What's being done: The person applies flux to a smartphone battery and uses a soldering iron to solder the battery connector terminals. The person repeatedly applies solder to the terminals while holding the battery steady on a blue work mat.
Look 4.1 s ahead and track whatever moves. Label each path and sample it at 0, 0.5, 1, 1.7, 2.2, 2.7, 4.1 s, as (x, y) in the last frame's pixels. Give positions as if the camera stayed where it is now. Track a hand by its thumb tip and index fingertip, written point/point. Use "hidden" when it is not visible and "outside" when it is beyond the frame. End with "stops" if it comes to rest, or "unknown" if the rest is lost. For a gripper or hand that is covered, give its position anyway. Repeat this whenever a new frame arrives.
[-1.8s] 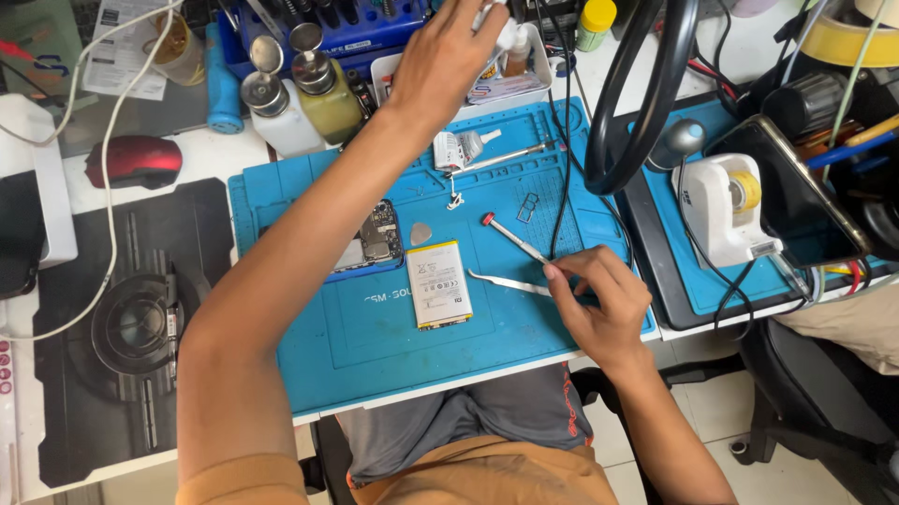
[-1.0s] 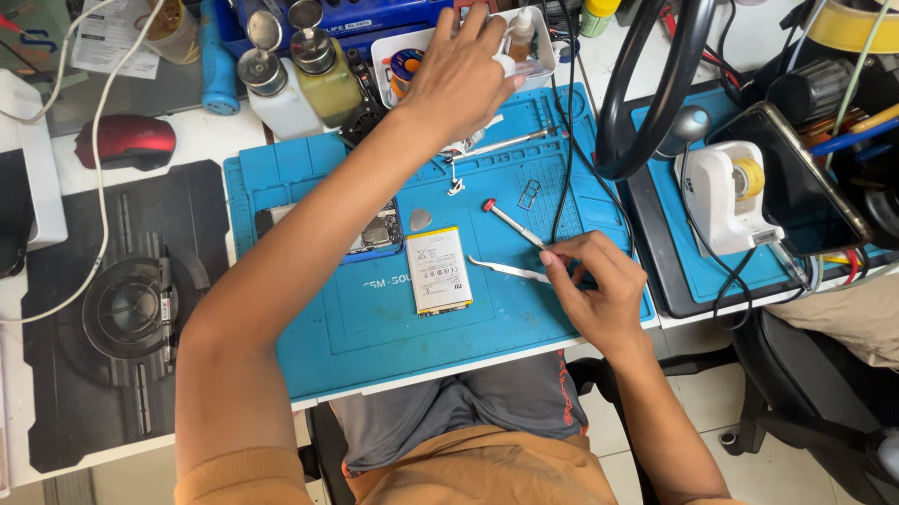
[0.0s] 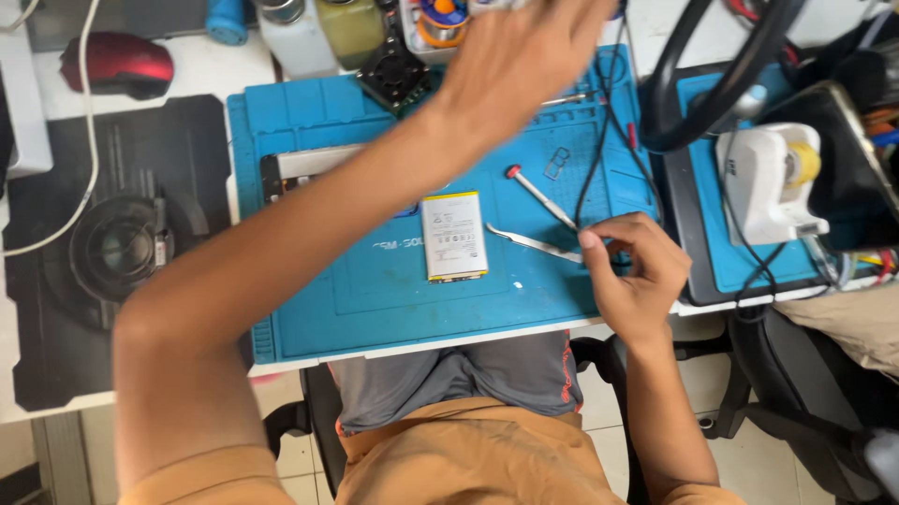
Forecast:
small flux bottle with white nozzle: (554, 124) (528, 221) (504, 229) (497, 215) (495, 213) (497, 214) (515, 221)
left hand: (565, 48)/(582, 26) (498, 253)/(498, 218) (435, 280)/(450, 242) (438, 269)/(450, 235) stops
right hand: (582, 230)/(589, 231) (568, 253)/(570, 218) (528, 265)/(544, 224) (519, 262)/(536, 216) (517, 260)/(536, 216) (520, 261)/(537, 218) (535, 259)/(555, 219)

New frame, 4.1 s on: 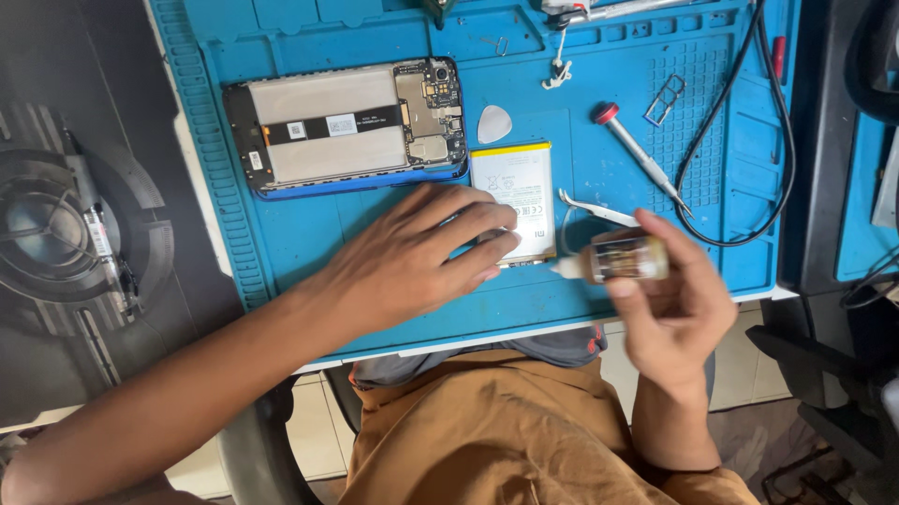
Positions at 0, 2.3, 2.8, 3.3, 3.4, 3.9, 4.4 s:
blue and orange solder wire spool: hidden hidden hidden outside (581, 18) (483, 364) (419, 355)
left hand: (485, 278)/(508, 242) (517, 106)/(537, 60) unknown

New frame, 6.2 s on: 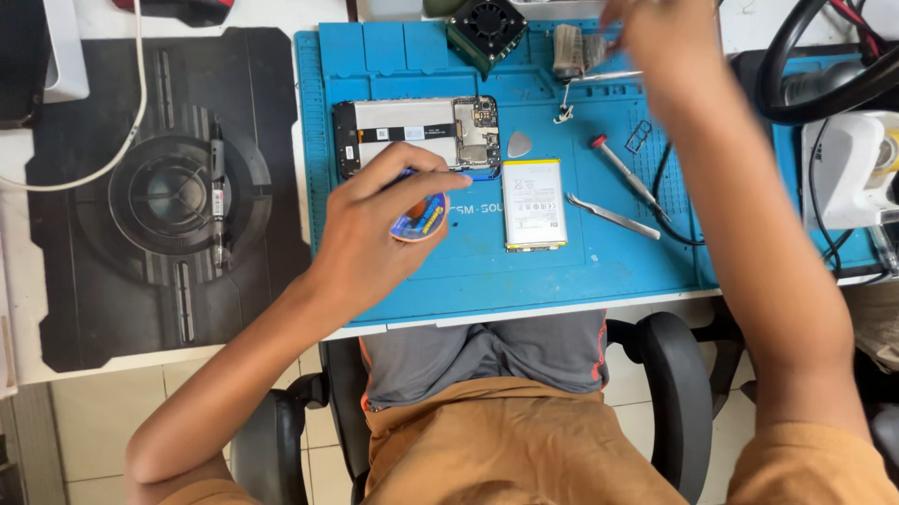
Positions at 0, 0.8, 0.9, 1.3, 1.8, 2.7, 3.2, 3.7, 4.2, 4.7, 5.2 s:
blue and orange solder wire spool: (419, 213) (358, 193) (355, 195) (342, 199) (351, 209) (384, 224) (442, 229) (479, 231) (504, 248) (504, 232) (501, 244)
small white and black connector piece: (563, 114) (449, 227) (449, 221) (457, 212) (436, 89) (434, 97) stops
green-handled soldering iron: hidden hidden hidden hidden hidden hidden hidden hidden (650, 258) (643, 293) (632, 306)
left hand: (445, 218)/(464, 180) (397, 177)/(403, 150) (394, 178)/(399, 151) (386, 178)/(391, 156) (396, 190)/(399, 170) (424, 211)/(435, 193) (471, 231)/(489, 208) (501, 249)/(531, 216) (506, 256)/(567, 223) (498, 256)/(554, 235) (508, 259)/(562, 235)
right hand: (586, 15)/outside (476, 237)/(449, 220) (472, 238)/(453, 223) (485, 213)/(471, 200) (457, 82)/(445, 75) unknown

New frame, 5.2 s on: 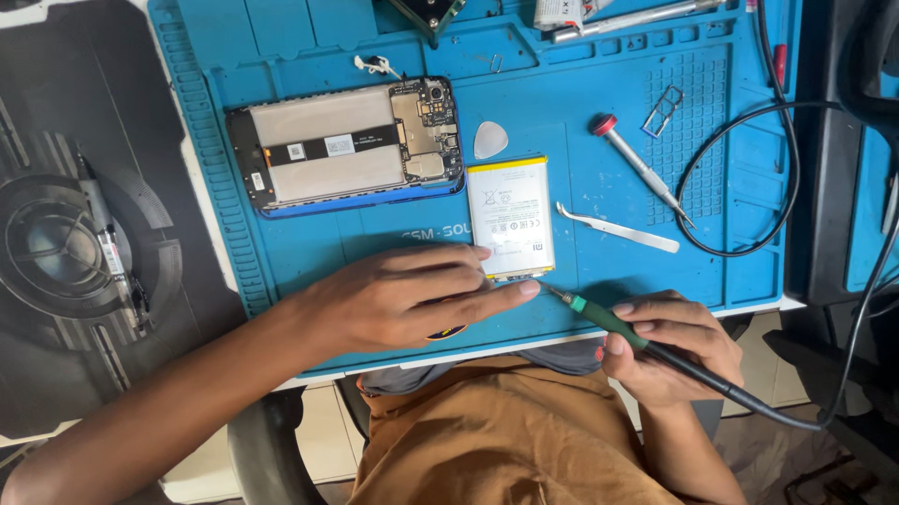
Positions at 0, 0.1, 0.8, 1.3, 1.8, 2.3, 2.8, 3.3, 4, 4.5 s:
right hand: (613, 330)/(652, 322) (611, 329)/(652, 320) (606, 326)/(647, 318) (601, 320)/(641, 320) stops

